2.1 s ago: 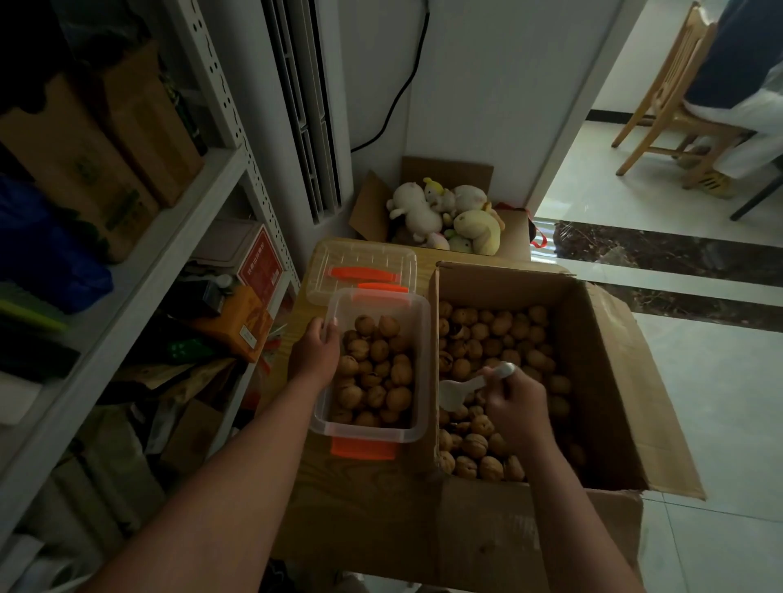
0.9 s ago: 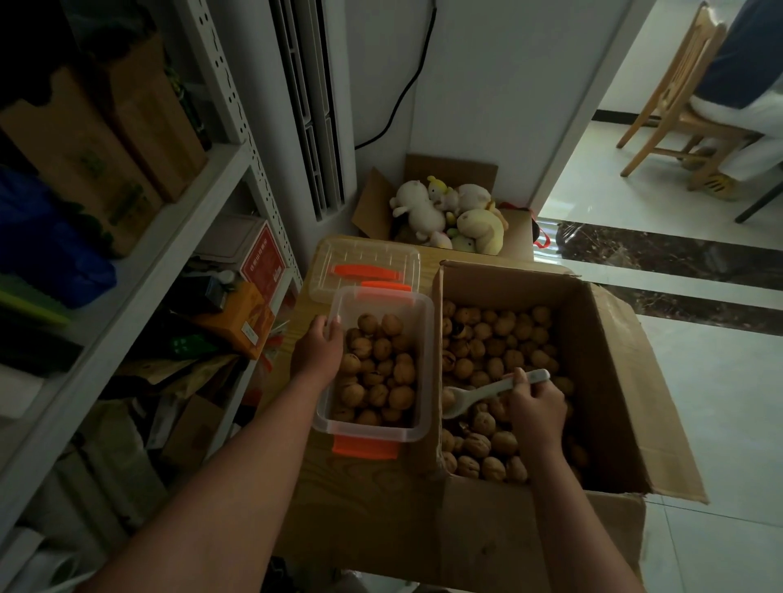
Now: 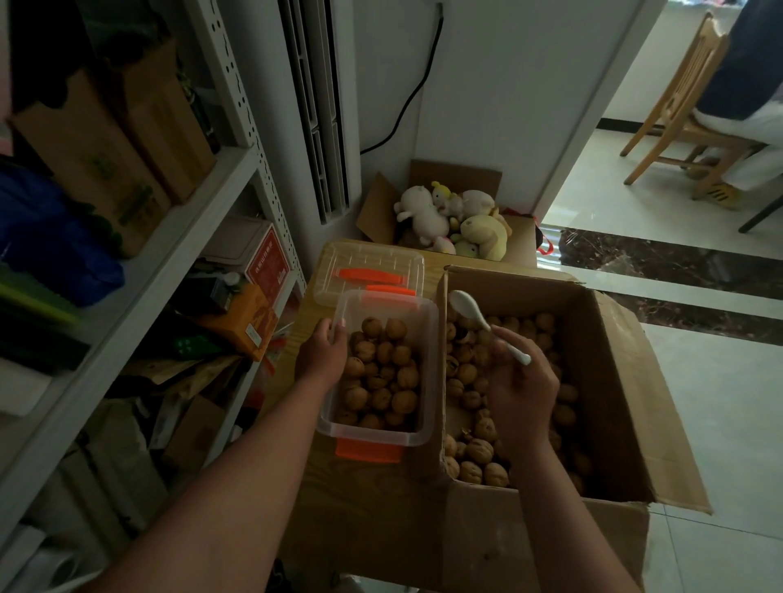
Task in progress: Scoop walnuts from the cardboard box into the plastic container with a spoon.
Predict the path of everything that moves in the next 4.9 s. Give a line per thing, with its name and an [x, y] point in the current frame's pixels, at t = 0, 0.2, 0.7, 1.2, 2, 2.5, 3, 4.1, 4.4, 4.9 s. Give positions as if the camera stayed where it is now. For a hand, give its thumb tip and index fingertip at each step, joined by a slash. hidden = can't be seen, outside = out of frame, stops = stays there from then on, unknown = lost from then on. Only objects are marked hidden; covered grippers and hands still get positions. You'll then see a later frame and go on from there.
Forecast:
white plastic spoon: [486, 325] [495, 363] [474, 389] [485, 402] [513, 354] [487, 328] [526, 372] [500, 328] [431, 322] [515, 347]
walnut: hidden hidden hidden hidden hidden hidden hidden [453, 311] [384, 333] [384, 333]
right hand: [501, 342]/[492, 330] [513, 359]/[506, 357] [488, 381]/[482, 397] [499, 392]/[493, 396] [580, 348]/[555, 350] [514, 343]/[501, 331] [530, 380]/[526, 374] [556, 338]/[532, 331] [453, 337]/[445, 321] [536, 355]/[527, 345]

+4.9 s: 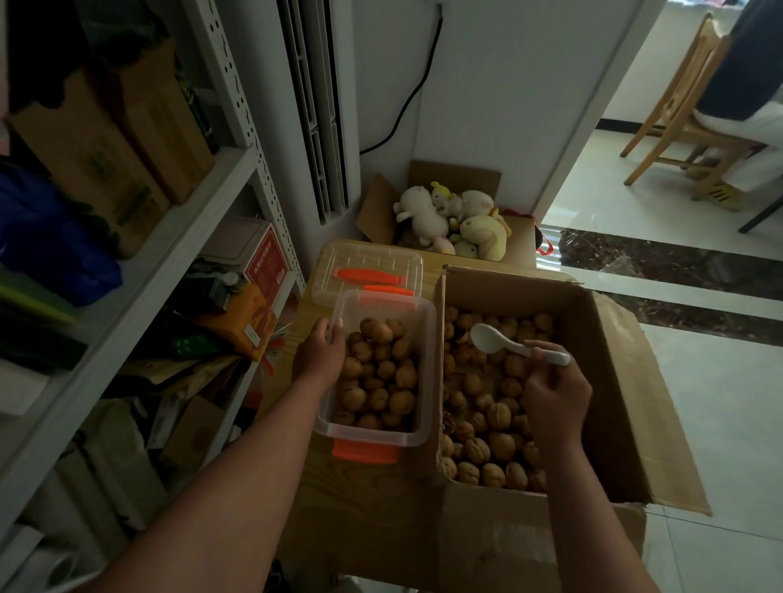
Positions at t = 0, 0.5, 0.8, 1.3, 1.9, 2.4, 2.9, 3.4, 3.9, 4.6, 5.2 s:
white plastic spoon: [513, 347] [517, 401] [518, 412] [510, 384] [470, 345] [482, 397] [485, 417] [510, 368] [417, 367] [474, 404] [509, 378]
walnut: hidden [480, 425] [468, 425] [460, 392] [389, 422] stops
walnut: hidden hidden hidden hidden hidden hidden [448, 444] [457, 383] [341, 415] stops
right hand: [533, 356]/[524, 345] [541, 376]/[534, 381] [553, 388]/[540, 392] [564, 363]/[546, 368] [513, 337]/[497, 340] [502, 374]/[497, 381] [508, 387]/[502, 396] [563, 339]/[545, 346] [446, 359]/[434, 363] [487, 380]/[483, 389] [560, 354]/[541, 356]

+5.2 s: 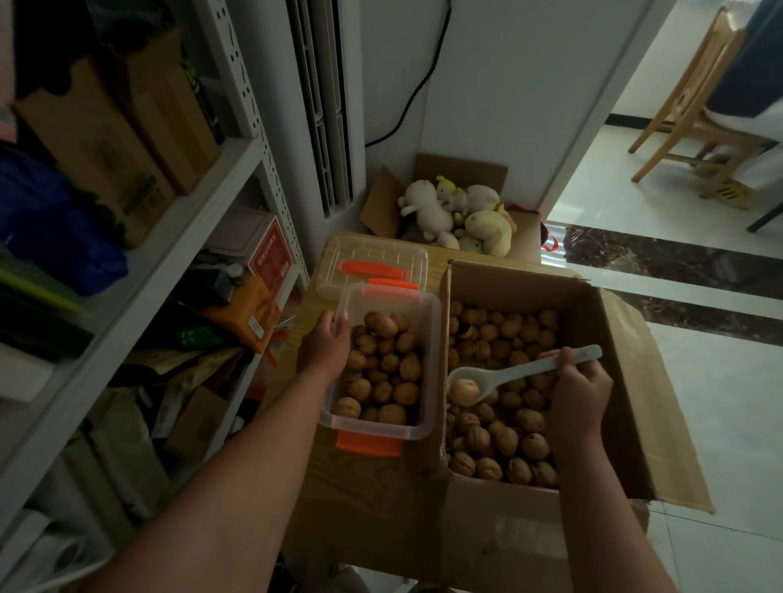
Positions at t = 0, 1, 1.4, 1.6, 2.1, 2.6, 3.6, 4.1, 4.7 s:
white plastic spoon: [514, 373] [505, 394] [500, 418] [506, 411] [465, 350] [537, 336] [510, 388] [435, 337] [525, 342]
walnut: [464, 391] [370, 407] stops
walnut: hidden hidden [460, 444] [462, 432] [414, 366] [369, 370] stops
walnut: hidden hidden hidden hidden hidden hidden [459, 393] [385, 350] [345, 391]
right hand: [566, 350]/[547, 352] [523, 375]/[513, 376] [530, 387]/[519, 392] [546, 380]/[530, 387] [508, 335]/[494, 336] [590, 327]/[564, 330] [561, 372]/[541, 376] [470, 326]/[456, 331] [565, 337]/[548, 335]

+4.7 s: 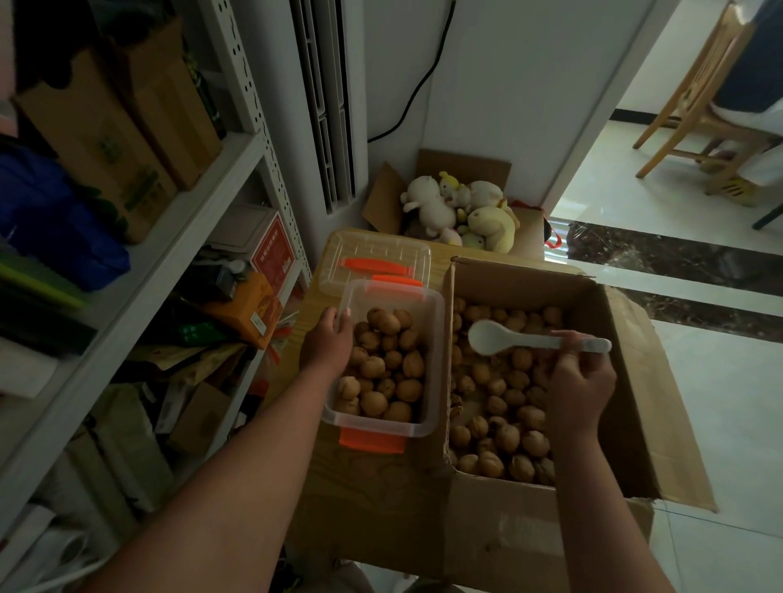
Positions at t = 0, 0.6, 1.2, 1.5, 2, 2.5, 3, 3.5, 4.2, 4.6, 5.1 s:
white plastic spoon: [530, 340] [478, 406] [519, 390] [526, 361] [446, 339] [541, 354] [503, 411] [502, 407] [460, 310] [490, 310] [504, 389]
walnut: hidden hidden [475, 415] [476, 382] [395, 372] stops
walnut: hidden hidden hidden hidden hidden hidden hidden [455, 426] [425, 305] [420, 325] [420, 325]
right hand: [570, 335]/[553, 332] [484, 389]/[477, 382] [560, 353]/[543, 359] [583, 324]/[562, 331] [470, 344]/[454, 338] [577, 343]/[562, 342] [529, 381]/[521, 388] [535, 380]/[525, 390] [477, 316]/[472, 303] [497, 325]/[493, 310] [516, 374]/[510, 368]

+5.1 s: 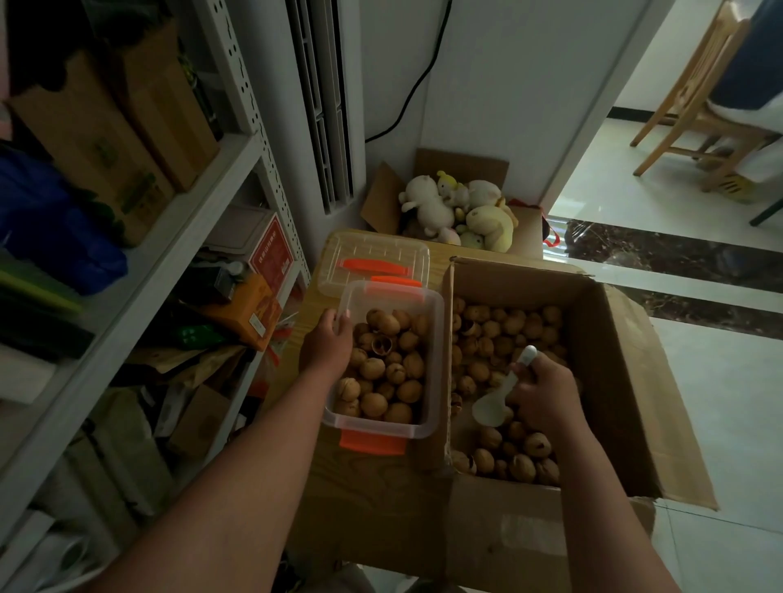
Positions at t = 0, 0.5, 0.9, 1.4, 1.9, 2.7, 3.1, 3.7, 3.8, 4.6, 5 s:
white plastic spoon: [504, 389] [519, 402] [517, 361] [413, 317] [513, 321] [515, 399] [503, 337] [439, 314] [489, 301] [493, 418] [509, 379]
walnut: hidden [480, 424] [465, 382] [380, 311] [364, 322] stops
walnut: hidden hidden hidden hidden hidden [474, 417] [448, 350] hidden hidden hidden hidden
walnut: hidden hidden hidden hidden hidden hidden hidden hidden hidden [459, 446] [460, 386]
right hand: [516, 374]/[510, 368] [549, 374]/[541, 377] [567, 330]/[547, 333] [427, 339]/[423, 316] [544, 322]/[528, 316] [554, 368]/[542, 375] [561, 311]/[541, 319] [464, 324]/[455, 311] [520, 310]/[507, 298] [509, 387]/[502, 393] [544, 352]/[530, 357]

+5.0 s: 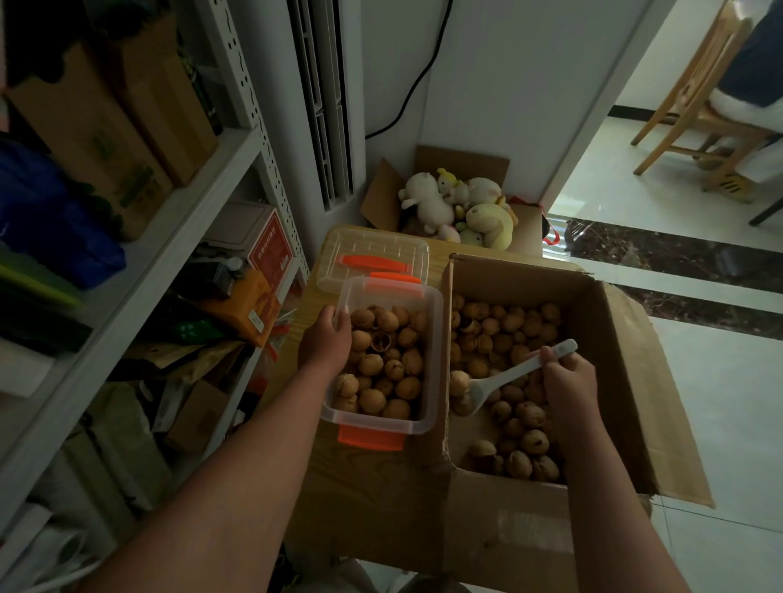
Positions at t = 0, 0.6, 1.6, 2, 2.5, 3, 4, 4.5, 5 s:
white plastic spoon: [508, 375] [513, 329] [519, 320] [535, 374] [526, 420] [512, 392] [541, 341] [510, 397] [513, 394]
walnut: [459, 383] [456, 346] [415, 343] stops
walnut: hidden hidden hidden hidden [486, 445] [468, 411] [409, 403] stops
right hand: [543, 350]/[528, 354] [567, 305]/[548, 306] [542, 333]/[535, 318] [546, 376]/[541, 373] [552, 390]/[549, 395] [553, 361]/[541, 369] [584, 340]/[569, 333] [529, 377]/[526, 369] [554, 366]/[546, 369]

